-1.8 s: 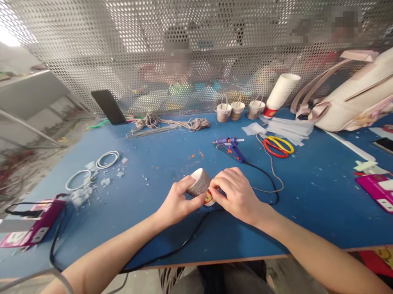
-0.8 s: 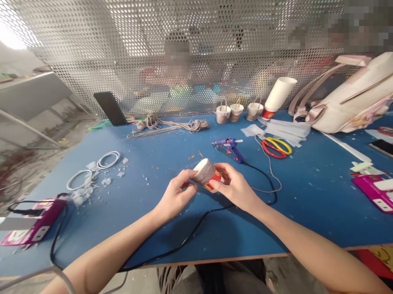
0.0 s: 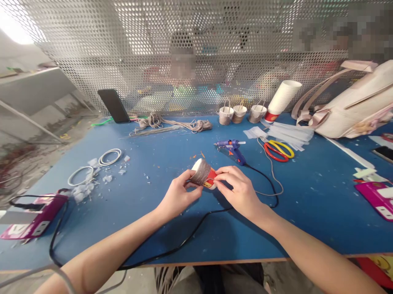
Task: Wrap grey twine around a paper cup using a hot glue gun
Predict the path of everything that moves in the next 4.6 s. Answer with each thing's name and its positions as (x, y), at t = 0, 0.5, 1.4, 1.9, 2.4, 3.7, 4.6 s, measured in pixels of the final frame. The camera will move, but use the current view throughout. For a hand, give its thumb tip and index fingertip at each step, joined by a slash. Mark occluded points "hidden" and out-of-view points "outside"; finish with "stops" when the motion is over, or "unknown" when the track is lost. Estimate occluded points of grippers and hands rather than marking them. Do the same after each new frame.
red and white paper cup partly wrapped in twine: (204, 174) (202, 171) (201, 172) (199, 171) stops
blue hot glue gun: (233, 148) (233, 148) (243, 147) (242, 167) (229, 187) (225, 196) (223, 199)
strand of grey twine: (270, 194) (268, 195) (263, 188) stops
left hand: (202, 188)/(204, 180) (200, 182)/(199, 178) (201, 180)/(198, 180) (197, 181)/(196, 178) (193, 182)/(196, 175) (193, 182)/(197, 177) (193, 183)/(197, 178)
right hand: (217, 180)/(215, 183) (221, 204)/(215, 198) (235, 156)/(235, 151) (232, 172)/(234, 174) (221, 192)/(227, 191) (226, 196)/(225, 199) (226, 196)/(226, 202)

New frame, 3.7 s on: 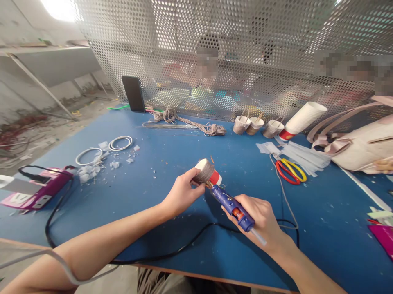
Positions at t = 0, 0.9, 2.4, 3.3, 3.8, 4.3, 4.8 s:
blue hot glue gun: (233, 207) (231, 211) (243, 199) (248, 197) (235, 206) (259, 172) (254, 171)
right hand: (234, 208)/(233, 211) (235, 208)/(234, 214) (233, 203)/(241, 207) (236, 200)/(246, 207) (227, 209)/(235, 214) (248, 175)/(247, 181) (268, 172)/(276, 166)

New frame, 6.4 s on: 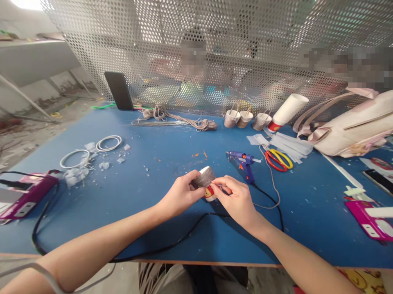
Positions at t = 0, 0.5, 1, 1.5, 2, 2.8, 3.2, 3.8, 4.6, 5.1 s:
left hand: (205, 191)/(204, 189) (204, 190)/(200, 190) (203, 191)/(199, 190) (202, 191)/(199, 191) (203, 189)/(195, 192) (203, 189)/(199, 192) (204, 189)/(198, 192) (203, 188)/(201, 190) (204, 194)/(203, 192) (203, 187)/(201, 188)
right hand: (216, 186)/(213, 188) (216, 187)/(214, 189) (216, 187)/(213, 191) (215, 188)/(216, 192) (216, 188)/(214, 192) (217, 187)/(217, 192) (216, 186)/(217, 191) (214, 185)/(219, 190) (213, 184)/(217, 192) (214, 192)/(214, 201)

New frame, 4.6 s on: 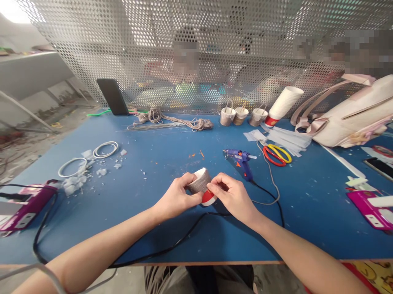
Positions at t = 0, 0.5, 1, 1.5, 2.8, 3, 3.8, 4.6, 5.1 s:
red and white paper cup partly wrapped in twine: (203, 185) (200, 177) (197, 171) (197, 171) (192, 167) (192, 166) (194, 170) stops
blue hot glue gun: (240, 158) (240, 158) (240, 158) (240, 158) (229, 188) (226, 193) (233, 187) (236, 183) (235, 184)
strand of grey twine: (268, 203) (268, 203) (266, 174) stops
left hand: (201, 195)/(200, 193) (199, 188)/(198, 189) (197, 183)/(196, 180) (196, 182)/(196, 181) (190, 178)/(191, 177) (191, 179)/(191, 177) (192, 181)/(195, 178) stops
right hand: (209, 184)/(213, 191) (209, 192)/(210, 201) (290, 154)/(276, 155) (236, 164)/(236, 164) (222, 195)/(225, 195) (221, 197)/(225, 197) (225, 193)/(232, 195) (227, 189)/(238, 196) (227, 190)/(235, 198)

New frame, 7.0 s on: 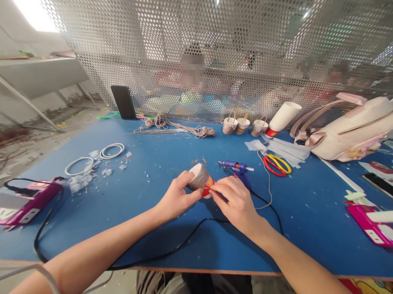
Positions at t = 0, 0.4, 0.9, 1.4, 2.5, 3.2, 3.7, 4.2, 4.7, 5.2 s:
red and white paper cup partly wrapped in twine: (200, 180) (203, 185) (205, 188) (206, 191) (207, 193) (207, 193) (207, 194) (205, 193) (209, 184) (206, 185)
left hand: (202, 190)/(200, 191) (206, 195)/(199, 198) (208, 198)/(206, 197) (206, 200)/(204, 201) (204, 199)/(200, 201) (205, 199)/(203, 203) (202, 196)/(199, 202) (195, 184)/(196, 191) (202, 193)/(206, 184) (200, 192)/(202, 190)
right hand: (213, 191)/(210, 192) (217, 196)/(217, 196) (218, 195)/(215, 200) (218, 195)/(217, 199) (218, 195)/(219, 200) (217, 196)/(220, 198) (216, 191)/(219, 194) (211, 195)/(207, 184) (209, 195)/(214, 177) (216, 191)/(216, 183)

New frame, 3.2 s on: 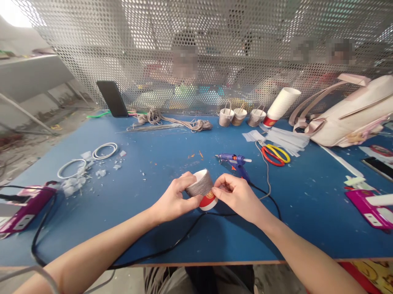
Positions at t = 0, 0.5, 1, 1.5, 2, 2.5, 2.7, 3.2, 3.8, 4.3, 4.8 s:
red and white paper cup partly wrapped in twine: (203, 189) (203, 189) (201, 189) (205, 180) (202, 181) (205, 184) stops
left hand: (200, 195)/(199, 198) (198, 192)/(195, 198) (190, 180)/(192, 187) (198, 188)/(201, 179) (196, 188)/(198, 186) (193, 192)/(203, 185) (196, 194)/(203, 183) (197, 193)/(203, 185) (198, 194)/(205, 185) (198, 195)/(208, 180) (195, 193)/(201, 188)
right hand: (214, 191)/(216, 193) (212, 186)/(216, 189) (206, 191)/(204, 179) (206, 191)/(210, 172) (212, 186)/(212, 177) (216, 185)/(213, 191) (217, 185)/(213, 190) (218, 185)/(216, 191) (218, 184)/(217, 190) (219, 182)/(217, 188) (216, 184)/(216, 190)

